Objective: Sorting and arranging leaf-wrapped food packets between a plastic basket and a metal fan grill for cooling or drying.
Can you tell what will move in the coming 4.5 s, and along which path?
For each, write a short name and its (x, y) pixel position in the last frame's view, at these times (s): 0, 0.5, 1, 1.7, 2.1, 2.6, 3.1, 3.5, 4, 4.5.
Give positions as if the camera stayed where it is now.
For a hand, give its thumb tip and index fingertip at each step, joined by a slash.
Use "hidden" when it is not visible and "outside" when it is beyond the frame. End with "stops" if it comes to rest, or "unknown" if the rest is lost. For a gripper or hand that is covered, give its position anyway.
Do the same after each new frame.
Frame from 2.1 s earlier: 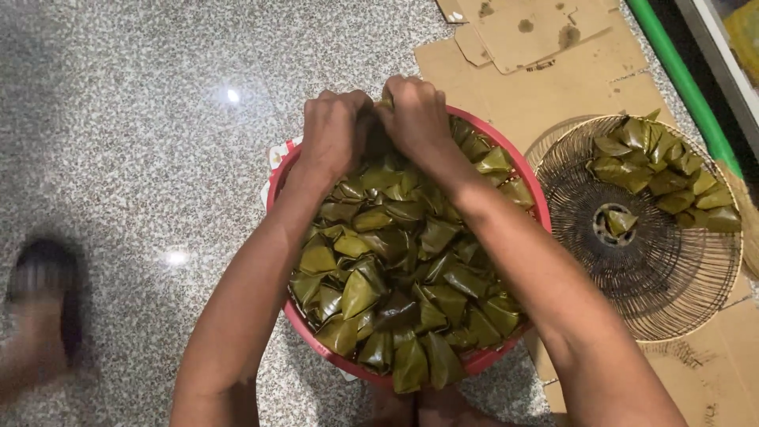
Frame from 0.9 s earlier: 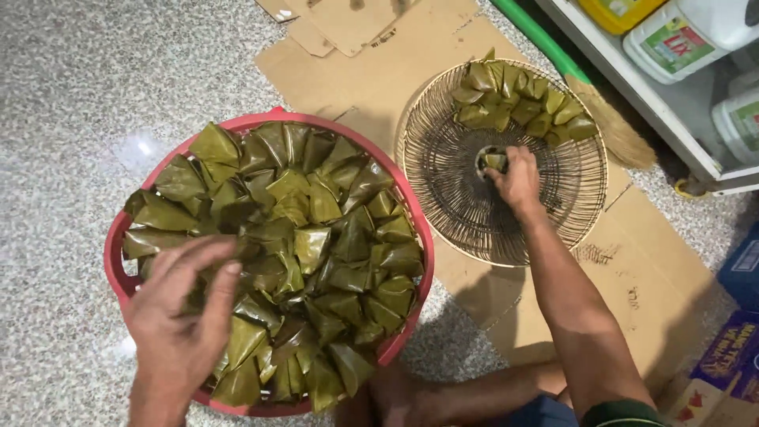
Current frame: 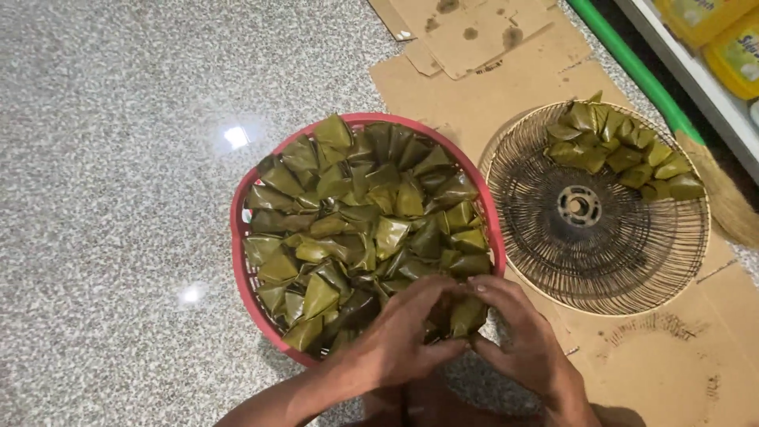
green leaf-wrapped pyramid packet: (466, 316) (338, 244) (327, 209) (341, 194) stops
green leaf-wrapped pyramid packet: (565, 153) (565, 153) (565, 153) (565, 153) (559, 146) (556, 162) (465, 285) (455, 319) (451, 322) (430, 339)
left hand: (458, 346)/(465, 294) (335, 267)/(324, 216) (336, 230)/(317, 193) (349, 217)/(343, 199) (345, 223)/(339, 196) (372, 244)/(371, 216) (460, 307)/(457, 265) (449, 331)/(460, 311) (442, 347)/(460, 323) (416, 358)/(437, 316)
right hand: (472, 342)/(476, 289) (561, 326)/(595, 297) (557, 315)/(573, 302) (560, 243)/(573, 236) (563, 160)/(581, 140) (563, 177)/(568, 170) (459, 320)/(489, 277) (450, 344)/(463, 308) (453, 343)/(463, 328) (443, 324)/(442, 312)

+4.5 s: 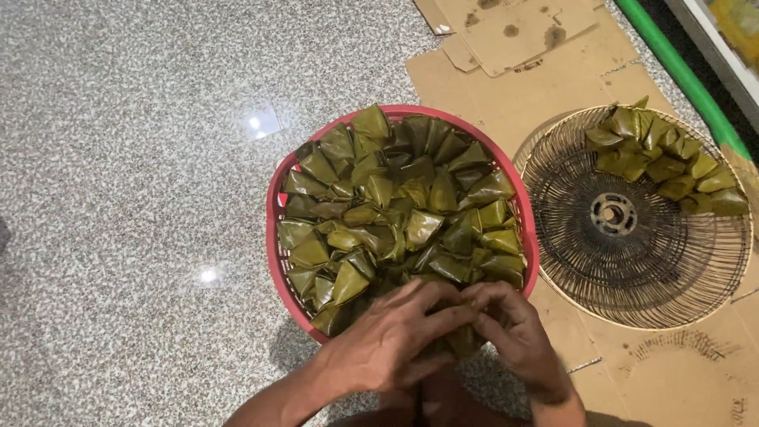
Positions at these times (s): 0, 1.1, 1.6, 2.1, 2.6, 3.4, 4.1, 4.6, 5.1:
green leaf-wrapped pyramid packet: (463, 336) (458, 316) (340, 191) (348, 178) (352, 185) stops
green leaf-wrapped pyramid packet: (602, 136) (602, 136) (602, 136) (602, 136) (602, 136) (599, 122) (583, 171) (485, 294) (493, 297)
left hand: (450, 353)/(475, 313) (437, 323)/(450, 287) (342, 204)/(339, 172) (351, 201)/(345, 181) (333, 202)/(327, 171) (305, 200)/(299, 178) (370, 231)/(368, 196) (484, 321)/(492, 272) (483, 329)/(483, 286)
right hand: (474, 321)/(474, 309) (452, 325)/(459, 281) (533, 304)/(546, 288) (600, 235)/(613, 231) (599, 135)/(620, 116) (595, 148)/(598, 138) (577, 195)/(608, 172) (518, 329)/(499, 281) (495, 328)/(506, 281)

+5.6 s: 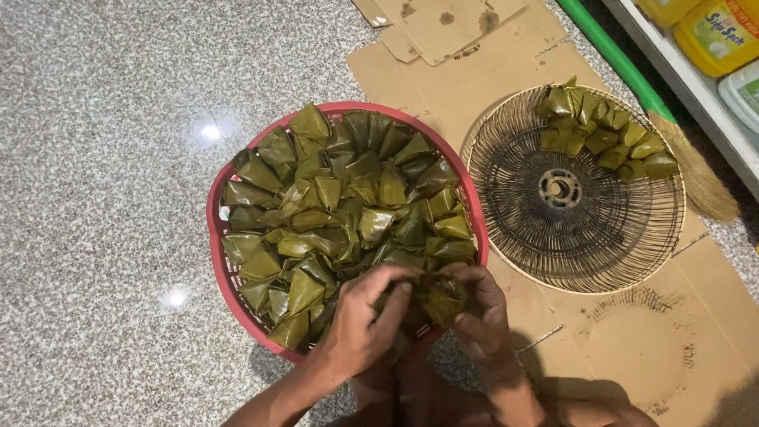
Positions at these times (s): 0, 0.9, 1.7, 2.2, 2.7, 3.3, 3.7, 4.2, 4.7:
green leaf-wrapped pyramid packet: (436, 299) (428, 329) (443, 310) (426, 311) (429, 323) (335, 250) (270, 178) (292, 198) (274, 176)
left hand: (410, 290)/(422, 283) (423, 326)/(432, 317) (434, 334)/(433, 313) (412, 319)/(419, 308) (425, 361)/(427, 299) (335, 259)/(328, 225) (265, 184)/(243, 167) (278, 209)/(286, 190) (220, 233)/(218, 210)
right hand: (458, 320)/(456, 279) (424, 349)/(437, 313) (441, 320)/(451, 299) (433, 322)/(436, 299) (446, 306)/(442, 292) (349, 255)/(347, 226) (276, 189)/(282, 170) (286, 179)/(302, 172) (542, 184)/(548, 181)

